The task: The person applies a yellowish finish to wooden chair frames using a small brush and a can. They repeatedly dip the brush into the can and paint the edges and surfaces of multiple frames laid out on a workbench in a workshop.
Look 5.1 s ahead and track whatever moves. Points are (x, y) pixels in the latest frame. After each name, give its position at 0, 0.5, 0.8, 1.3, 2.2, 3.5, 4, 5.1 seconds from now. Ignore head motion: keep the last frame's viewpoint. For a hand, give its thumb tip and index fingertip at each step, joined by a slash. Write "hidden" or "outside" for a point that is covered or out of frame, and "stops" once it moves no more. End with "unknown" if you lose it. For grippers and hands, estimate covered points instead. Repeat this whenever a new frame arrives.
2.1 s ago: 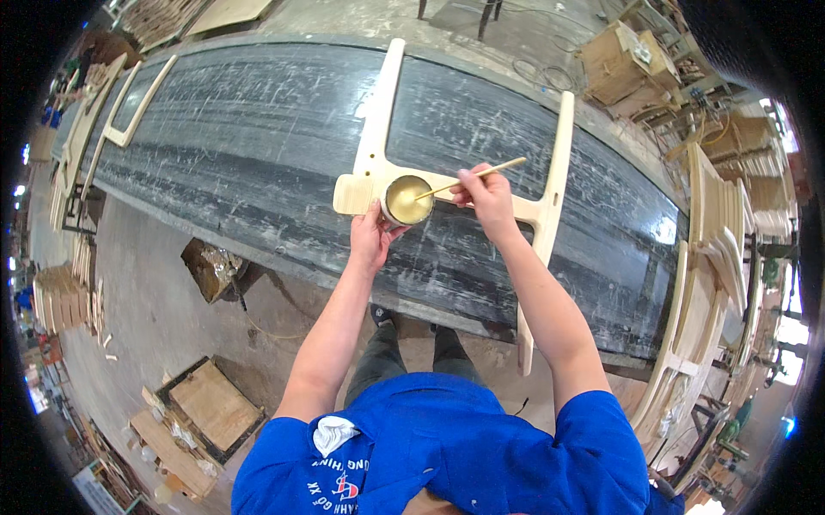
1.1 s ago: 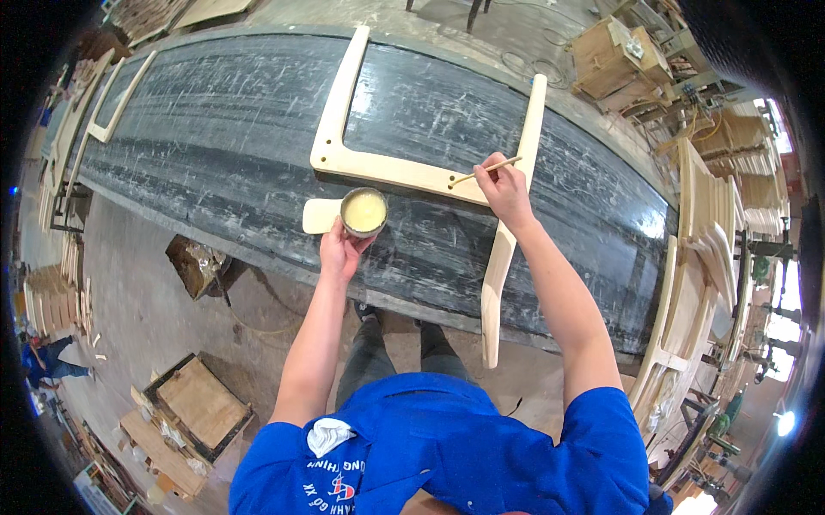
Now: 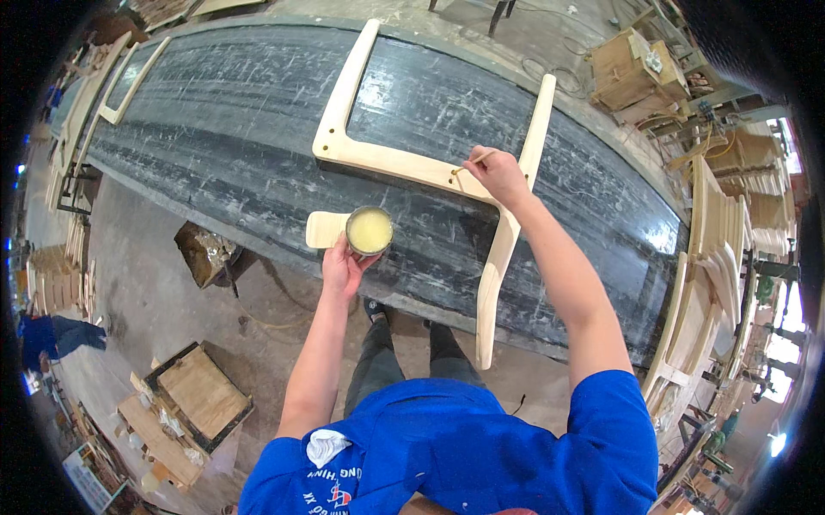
small metal can of yellowish glue: (369, 232) (451, 203) (480, 201) (518, 187) (455, 228) (469, 251) (584, 291) (522, 330)
thin wooden applicator stick: (473, 161) (517, 189) (555, 206) (576, 199) (537, 173) (695, 297) (651, 406) (649, 360)
pale wooden h-shaped chair side frame: (670, 373) (670, 373) (670, 373) (670, 373) (670, 373) (670, 373) (664, 374) (611, 271)
left hand: (342, 231)/(358, 222) (419, 198)/(429, 193) (452, 198)/(463, 193) (490, 183)/(503, 181) (432, 230)/(444, 220) (454, 252)/(462, 243) (578, 288)/(583, 281) (501, 330)/(509, 322)
right hand: (467, 164)/(472, 162) (512, 187)/(512, 191) (566, 202)/(562, 202) (585, 193)/(582, 200) (531, 174)/(539, 177) (692, 287)/(694, 283) (644, 405)/(655, 400) (657, 348)/(641, 348)

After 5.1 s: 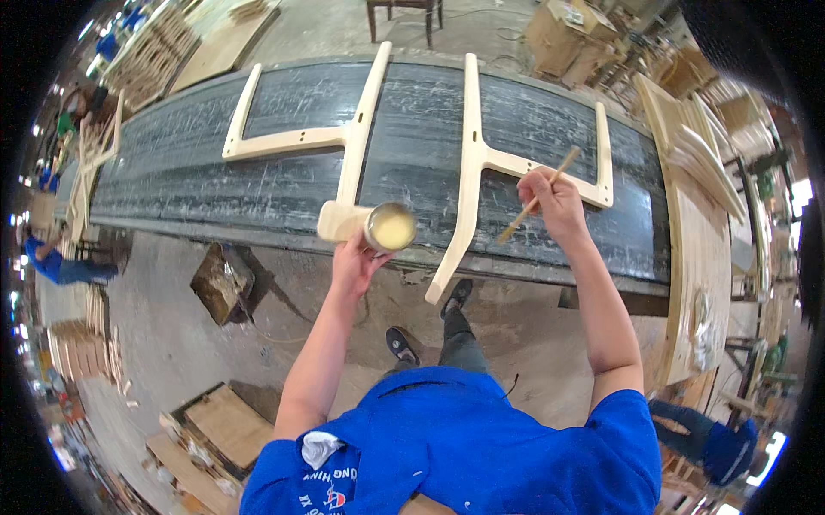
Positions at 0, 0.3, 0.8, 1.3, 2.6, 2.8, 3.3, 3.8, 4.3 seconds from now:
small metal can of yellowish glue: (389, 228) (437, 185) (460, 166) (464, 142) (425, 181) (426, 185) (456, 171) (505, 170) (522, 167)
thin wooden applicator stick: (538, 196) (523, 137) (506, 128) (510, 136) (481, 121) (484, 121) (519, 120) (566, 152) (570, 159)
left hand: (359, 227)/(373, 224) (408, 187)/(422, 186) (434, 166)/(447, 166) (439, 142)/(452, 141) (403, 185)/(413, 179) (403, 189)/(414, 183) (433, 173)/(443, 171) (485, 168)/(489, 165) (502, 169)/(509, 166)
right hand: (528, 171)/(520, 189) (520, 128)/(515, 140) (501, 124)/(501, 131) (519, 128)/(519, 134) (478, 122)/(484, 121) (479, 125)/(487, 126) (515, 122)/(516, 123) (573, 145)/(571, 149) (578, 151)/(578, 158)

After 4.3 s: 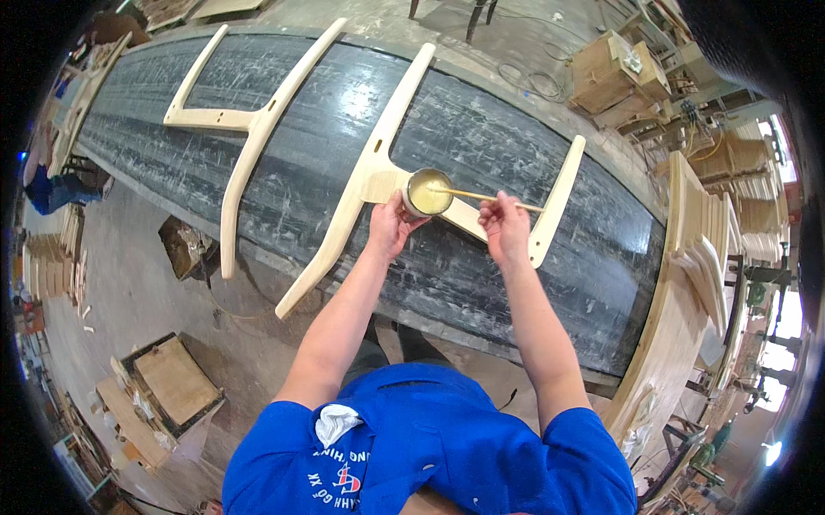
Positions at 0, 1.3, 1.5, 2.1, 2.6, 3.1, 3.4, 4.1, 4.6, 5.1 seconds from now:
small metal can of yellowish glue: (427, 193) (367, 237) (368, 235) (376, 233) (391, 226) (477, 231) (511, 240) (461, 255) (448, 268) (448, 273)
thin wooden applicator stick: (487, 198) (454, 182) (451, 183) (448, 192) (462, 213) (548, 240) (585, 258) (576, 256) (559, 251) (564, 238)
left hand: (397, 191)/(412, 188) (341, 236)/(356, 228) (342, 234)/(357, 226) (350, 227)/(364, 221) (364, 221)/(377, 217) (450, 225)/(458, 220) (489, 234)/(498, 229) (442, 259)/(450, 250) (428, 273)/(438, 262) (429, 276)/(439, 265)
right hand: (502, 191)/(499, 200) (446, 181)/(455, 183) (448, 183)/(456, 185) (443, 193)/(451, 194) (461, 215)/(460, 210) (558, 233)/(554, 239) (595, 256)/(592, 257) (574, 255)/(576, 256) (554, 251)/(559, 253) (560, 238)/(565, 240)

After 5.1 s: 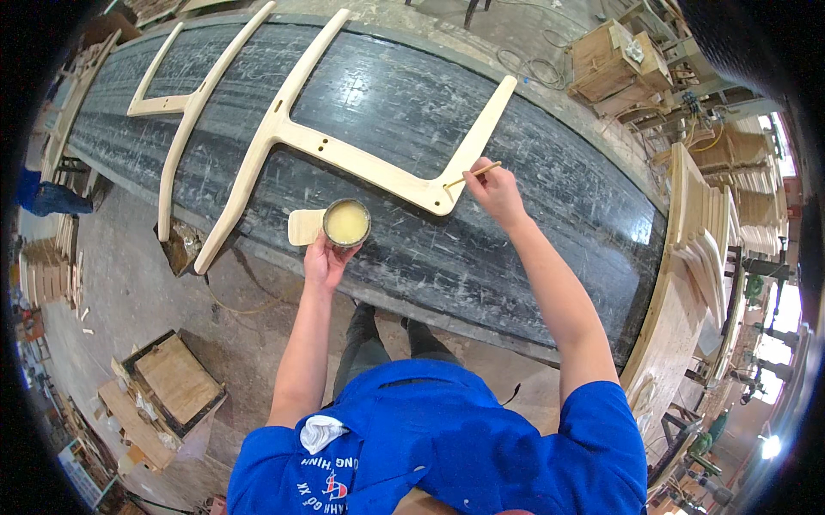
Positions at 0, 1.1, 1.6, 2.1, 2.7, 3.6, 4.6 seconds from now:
small metal can of yellowish glue: (346, 224) (346, 233) (341, 229) (355, 230) (375, 249) (535, 402) (326, 514)
thin wooden applicator stick: (472, 175) (456, 193) (490, 184) (467, 185) (544, 264) (581, 451) (395, 460)
left hand: (322, 226)/(337, 215) (322, 233)/(338, 223) (317, 230)/(333, 220) (329, 230)/(345, 222) (355, 242)/(371, 239) (548, 393)/(551, 393) outside/(314, 511)
right hand: (465, 174)/(474, 178) (450, 194)/(460, 196) (486, 177)/(490, 187) (465, 188)/(466, 187) (554, 265)/(548, 271) (583, 454)/(581, 453) (404, 459)/(403, 458)

